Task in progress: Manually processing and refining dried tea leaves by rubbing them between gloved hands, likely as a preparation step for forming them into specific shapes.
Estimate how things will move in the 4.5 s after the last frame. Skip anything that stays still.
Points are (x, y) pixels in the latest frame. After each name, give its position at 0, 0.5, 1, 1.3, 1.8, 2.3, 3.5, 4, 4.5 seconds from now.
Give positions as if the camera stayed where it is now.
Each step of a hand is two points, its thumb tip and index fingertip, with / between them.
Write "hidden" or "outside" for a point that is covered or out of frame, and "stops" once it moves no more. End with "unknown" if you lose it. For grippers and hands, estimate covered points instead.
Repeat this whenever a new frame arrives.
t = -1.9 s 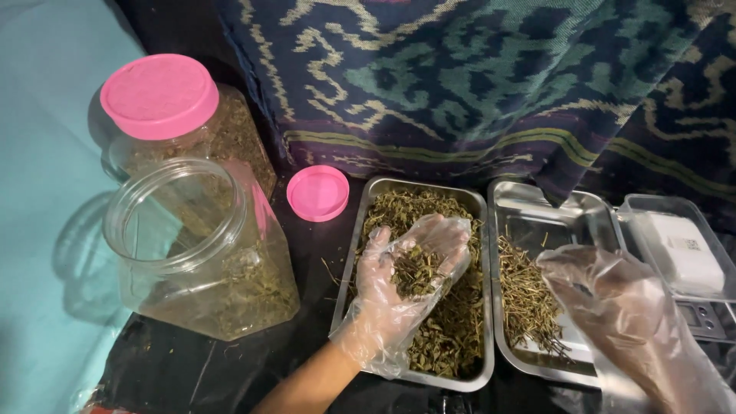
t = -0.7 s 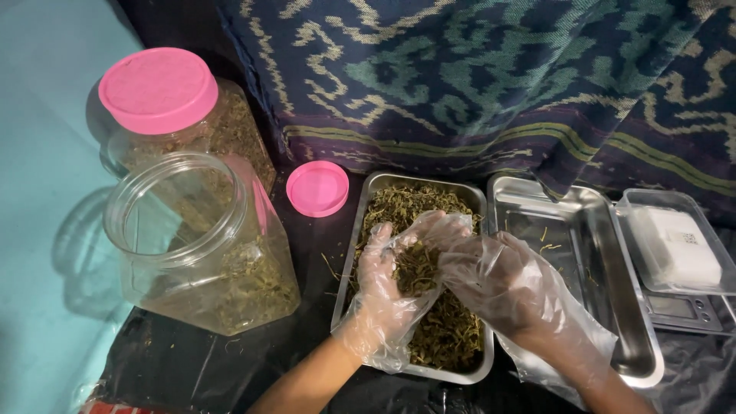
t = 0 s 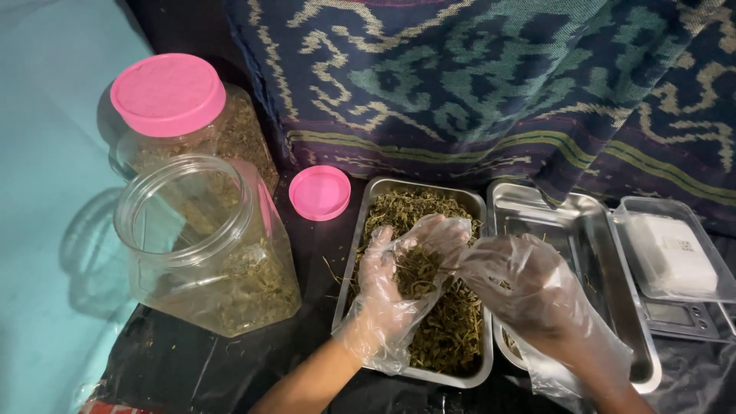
right hand: (471, 284)/(475, 266) (555, 290)/(554, 277) (515, 280)/(511, 275) (431, 285)/(445, 253) (435, 273)/(430, 252) (473, 267)/(433, 255) (515, 271)/(522, 269) (571, 297)/(596, 296) (558, 293)/(582, 308)

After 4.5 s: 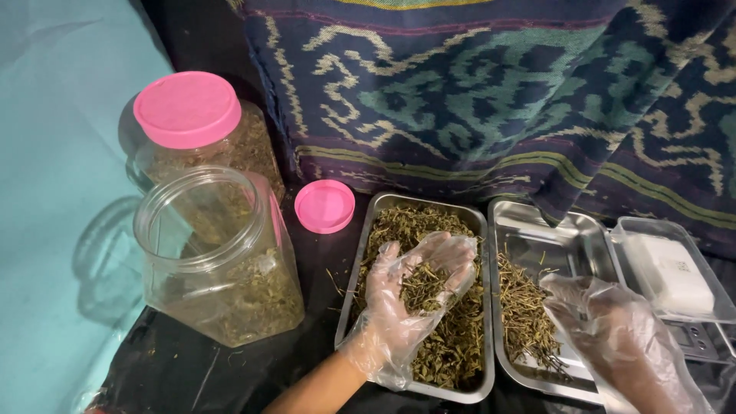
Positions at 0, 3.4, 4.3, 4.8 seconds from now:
right hand: (555, 309)/(578, 324) (494, 260)/(460, 261) (439, 286)/(458, 245) (431, 297)/(432, 265)

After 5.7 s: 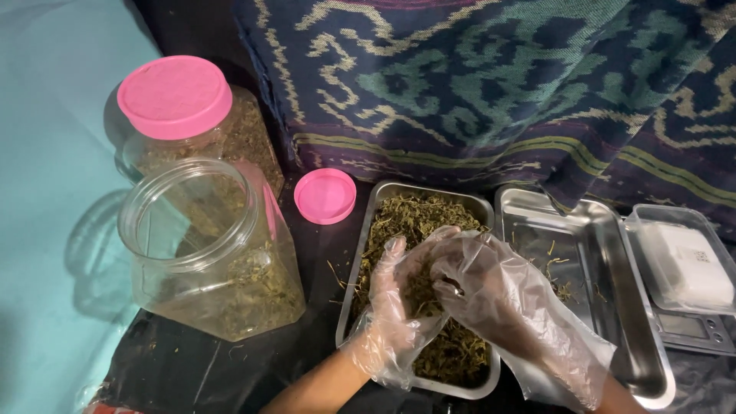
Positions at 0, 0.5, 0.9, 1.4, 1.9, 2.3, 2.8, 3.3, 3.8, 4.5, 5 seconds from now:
handful of dried tea leaves: (419, 287) (419, 287) (421, 287) (428, 285) (430, 289) (427, 289) (426, 288) (429, 287) (435, 288) (437, 291) (427, 299)
left hand: (402, 238)/(455, 232) (401, 238)/(452, 232) (403, 239)/(451, 231) (406, 239)/(450, 239) (406, 241)/(454, 239) (403, 240)/(449, 242) (404, 238)/(443, 242) (402, 236)/(449, 231) (409, 237)/(461, 232) (411, 239)/(465, 237) (409, 251)/(445, 243)
right hand: (433, 284)/(434, 267) (440, 276)/(442, 254) (436, 271)/(426, 262) (445, 266)/(434, 263) (448, 261)/(466, 277) (447, 268)/(459, 256) (449, 263)/(445, 282) (450, 259)/(466, 271) (550, 260)/(545, 260) (572, 301)/(579, 295) (488, 263)/(447, 255)

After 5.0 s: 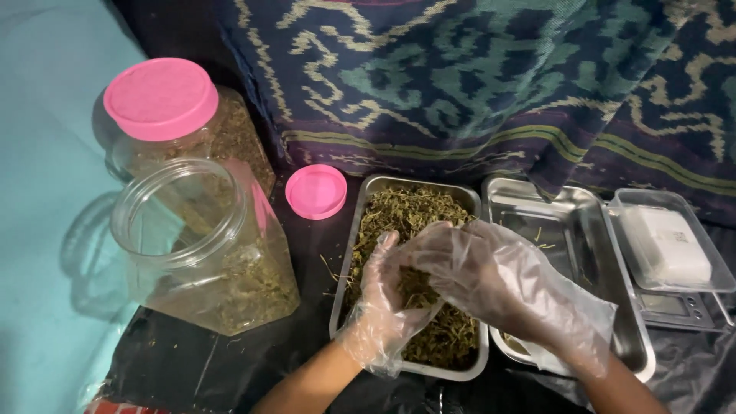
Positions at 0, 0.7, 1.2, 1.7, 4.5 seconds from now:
left hand: (395, 240)/(430, 231) (434, 290)/(406, 226) (396, 232)/(447, 232) (393, 231)/(445, 223) (398, 229)/(449, 222)
right hand: (470, 249)/(433, 243) (474, 254)/(451, 246) (492, 259)/(440, 262) (460, 258)/(457, 238) (498, 271)/(508, 247)

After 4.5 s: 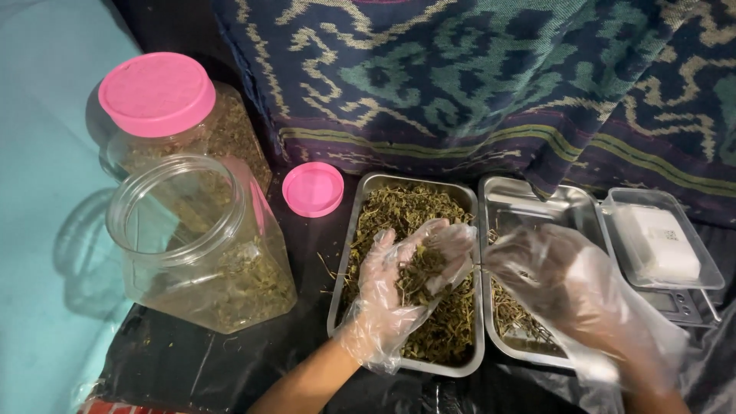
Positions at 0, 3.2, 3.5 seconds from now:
right hand: (494, 270)/(504, 247) (432, 264)/(427, 243) (503, 245)/(439, 264)

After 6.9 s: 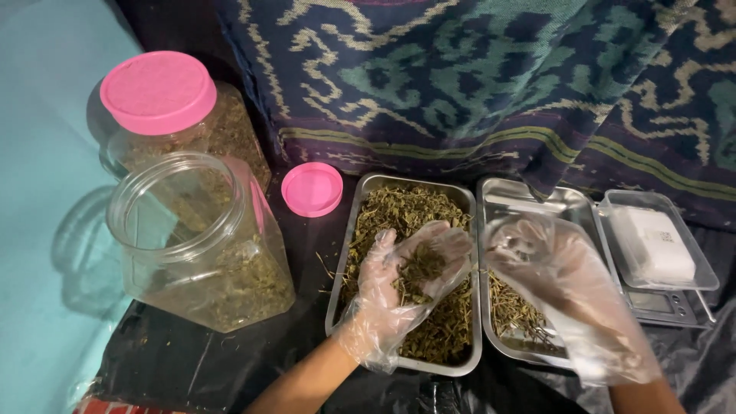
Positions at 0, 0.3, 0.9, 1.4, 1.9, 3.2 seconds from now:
handful of dried tea leaves: (420, 270) (421, 272) (423, 277) (414, 290) (416, 290) (419, 278)
left hand: (394, 227)/(445, 225) (395, 226)/(447, 225) (399, 229)/(452, 229) (436, 295)/(405, 239) (432, 305)/(388, 251) (390, 232)/(441, 235)
right hand: (480, 254)/(480, 242) (532, 265)/(520, 264) (552, 259)/(507, 259) (421, 272)/(425, 235) (421, 267)/(416, 253) (455, 247)/(454, 237)

